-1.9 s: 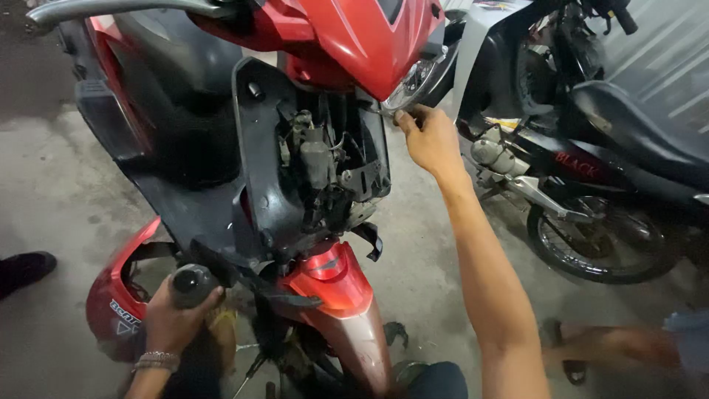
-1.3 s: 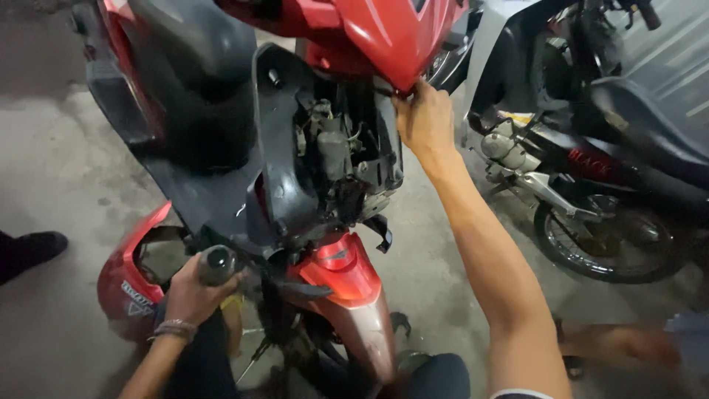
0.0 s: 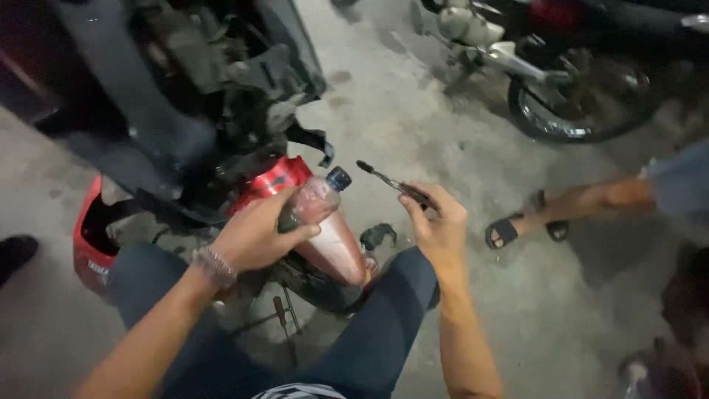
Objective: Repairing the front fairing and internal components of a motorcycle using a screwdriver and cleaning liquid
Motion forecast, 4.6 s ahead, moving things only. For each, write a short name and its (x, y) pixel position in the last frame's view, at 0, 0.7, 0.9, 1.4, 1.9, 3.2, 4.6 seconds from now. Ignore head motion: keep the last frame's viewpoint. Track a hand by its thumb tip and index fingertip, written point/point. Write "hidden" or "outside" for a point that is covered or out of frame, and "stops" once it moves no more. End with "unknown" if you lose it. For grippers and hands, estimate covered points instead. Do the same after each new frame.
clear plastic bottle of green liquid: (309, 206) (338, 179) (337, 179) (335, 180) (326, 175) (132, 249) (135, 243)
dirty dark toothbrush: (398, 185) (405, 194) (403, 195) (398, 194) (392, 179) outside (277, 25)
left hand: (313, 234)/(296, 193) (339, 197)/(329, 178) (340, 196)/(329, 176) (337, 197)/(327, 176) (335, 192)/(321, 175) (162, 248)/(128, 241) (163, 243)/(132, 234)
right hand: (404, 192)/(406, 187) (409, 207)/(408, 198) (407, 207)/(407, 197) (404, 205)/(402, 196) (398, 189)/(398, 180) outside (287, 34)/(286, 28)

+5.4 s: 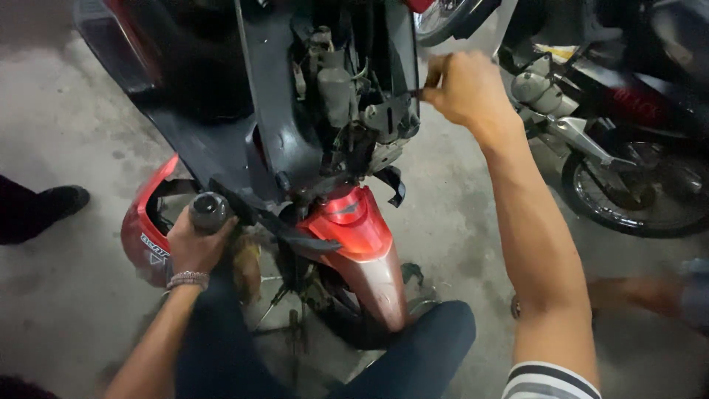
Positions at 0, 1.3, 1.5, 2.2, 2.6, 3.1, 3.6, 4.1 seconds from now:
dirty dark toothbrush: (417, 93) (479, 111) (446, 199) (407, 141) (422, 171) (413, 173) (448, 140) (427, 26)
left hand: (232, 221)/(207, 203) (241, 220)/(207, 215) (243, 220)/(211, 214) (238, 221)/(206, 215) (241, 222)/(210, 212) stops
right hand: (430, 94)/(435, 86) (466, 115)/(475, 107) (454, 177)/(452, 176) (385, 138)/(394, 134) (406, 163)/(414, 165) (411, 188)/(420, 184) (454, 158)/(452, 139) (426, 35)/(429, 23)

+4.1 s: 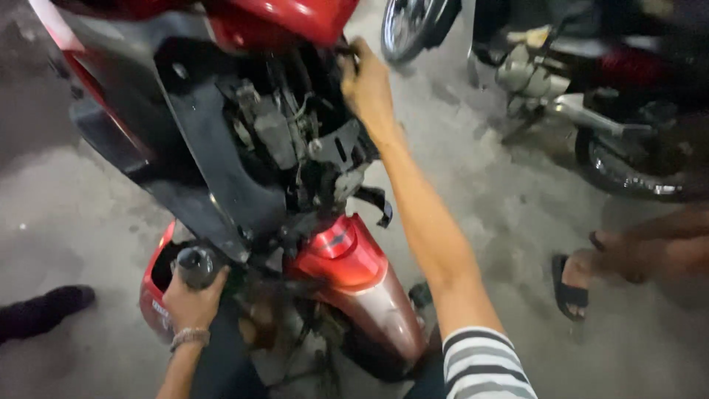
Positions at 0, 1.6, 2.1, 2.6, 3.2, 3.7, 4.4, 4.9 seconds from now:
dirty dark toothbrush: (345, 53) hidden hidden (358, 21) (358, 34) (382, 84) (422, 158) (406, 147)
right hand: (347, 61)/(346, 49) (346, 42)/(358, 27) (349, 36)/(359, 23) (356, 19)/(360, 9) (360, 33)/(374, 41) (375, 86)/(386, 89) (421, 161)/(428, 166) (413, 156)/(420, 139)

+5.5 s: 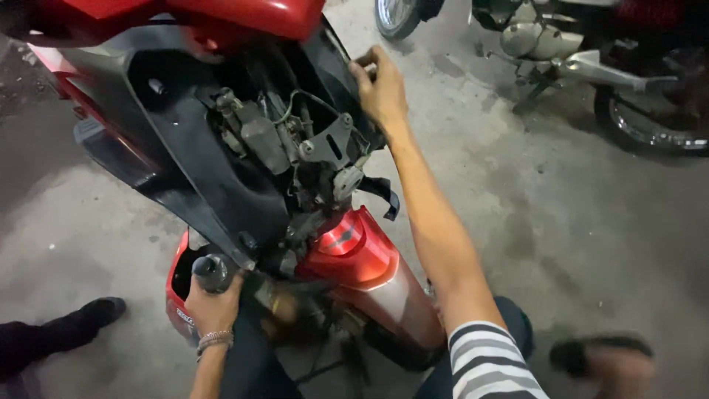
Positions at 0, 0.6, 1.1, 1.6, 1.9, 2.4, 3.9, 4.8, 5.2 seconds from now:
clear plastic bottle of green liquid: (213, 274) (212, 274) (198, 300) (312, 306) (330, 316) (324, 334) (328, 349) (321, 349) (327, 349)
dirty dark toothbrush: (351, 63) (345, 62) (438, 164) (438, 185) (341, 95) (371, 122) (409, 158) (356, 80) (370, 97)
left hand: (240, 275)/(210, 267) (238, 278)/(210, 271) (214, 293)/(193, 304) (316, 318)/(304, 310) (343, 331)/(327, 309) (345, 352)/(326, 328) (349, 368)/(329, 345) (346, 367)/(327, 343) (348, 365)/(328, 339)
right hand: (355, 69)/(361, 67) (339, 63)/(347, 63) (441, 172)/(441, 177) (431, 191)/(435, 175) (340, 109)/(345, 94) (371, 143)/(377, 144) (409, 162)/(412, 163) (358, 90)/(364, 75) (367, 104)/(368, 89)

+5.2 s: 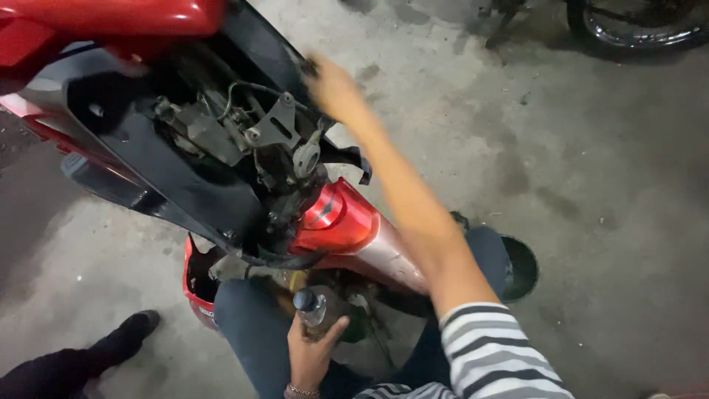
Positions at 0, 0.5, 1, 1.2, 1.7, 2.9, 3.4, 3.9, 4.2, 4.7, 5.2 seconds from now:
clear plastic bottle of green liquid: (323, 313) (326, 306) (326, 310) (325, 312) (327, 310) (332, 309) (335, 300) (342, 294) (344, 300) (336, 301) (344, 299)
dirty dark toothbrush: (307, 68) (351, 109) (359, 115) (330, 115) (338, 128) (327, 118) (340, 116) (332, 102) (330, 90) (366, 97) (343, 108)
left hand: (344, 322)/(324, 304) (346, 316)/(325, 299) (347, 322)/(326, 302) (344, 324)/(327, 306) (344, 320)/(328, 302) (344, 322)/(330, 310) (347, 311)/(333, 299) (352, 305)/(340, 310) (355, 309)/(343, 311) (347, 311)/(334, 308) (355, 308)/(340, 307)
right hand: (305, 75)/(304, 60) (356, 130)/(353, 98) (357, 117)/(356, 116) (334, 120)/(332, 112) (345, 134)/(346, 113) (341, 130)/(339, 117) (348, 129)/(351, 117) (342, 107)/(345, 100) (336, 93)/(340, 85) (376, 104)/(379, 92) (347, 114)/(356, 98)

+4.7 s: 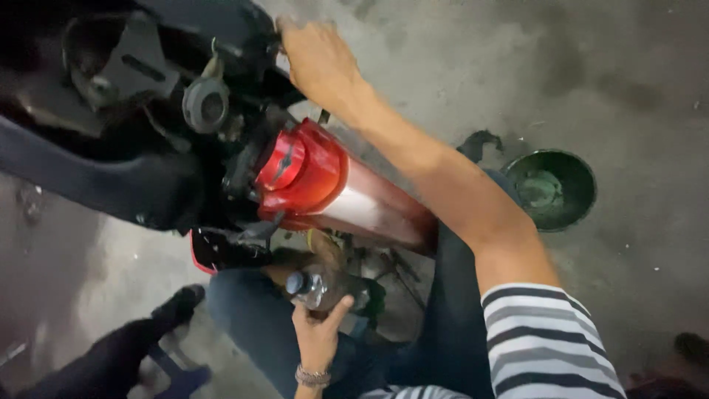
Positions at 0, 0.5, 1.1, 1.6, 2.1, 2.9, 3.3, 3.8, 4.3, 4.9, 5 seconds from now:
clear plastic bottle of green liquid: (332, 292) (341, 287) (337, 288) (329, 282) (285, 266) (293, 291) (295, 289) (296, 291) (230, 286) (200, 281) (200, 280)
dirty dark toothbrush: (277, 44) (252, 71) (248, 79) (256, 79) (258, 97) (246, 115) (253, 110) (251, 108) (238, 118) (231, 112) (211, 106)
left hand: (346, 299)/(332, 299) (354, 294)/(339, 296) (351, 296)/(337, 290) (342, 291)/(325, 284) (305, 276)/(276, 266) (310, 295)/(293, 291) (309, 295)/(300, 307) (313, 297)/(292, 291) (252, 281)/(217, 277) (218, 273)/(192, 275) (220, 273)/(192, 273)
right hand: (294, 49)/(290, 31) (262, 77)/(262, 51) (267, 82)/(277, 81) (267, 83)/(274, 78) (269, 96)/(275, 95) (258, 128)/(259, 129) (268, 125)/(271, 128) (259, 124)/(250, 116) (258, 108)/(255, 101) (246, 102)/(239, 90) (234, 106)/(218, 93)

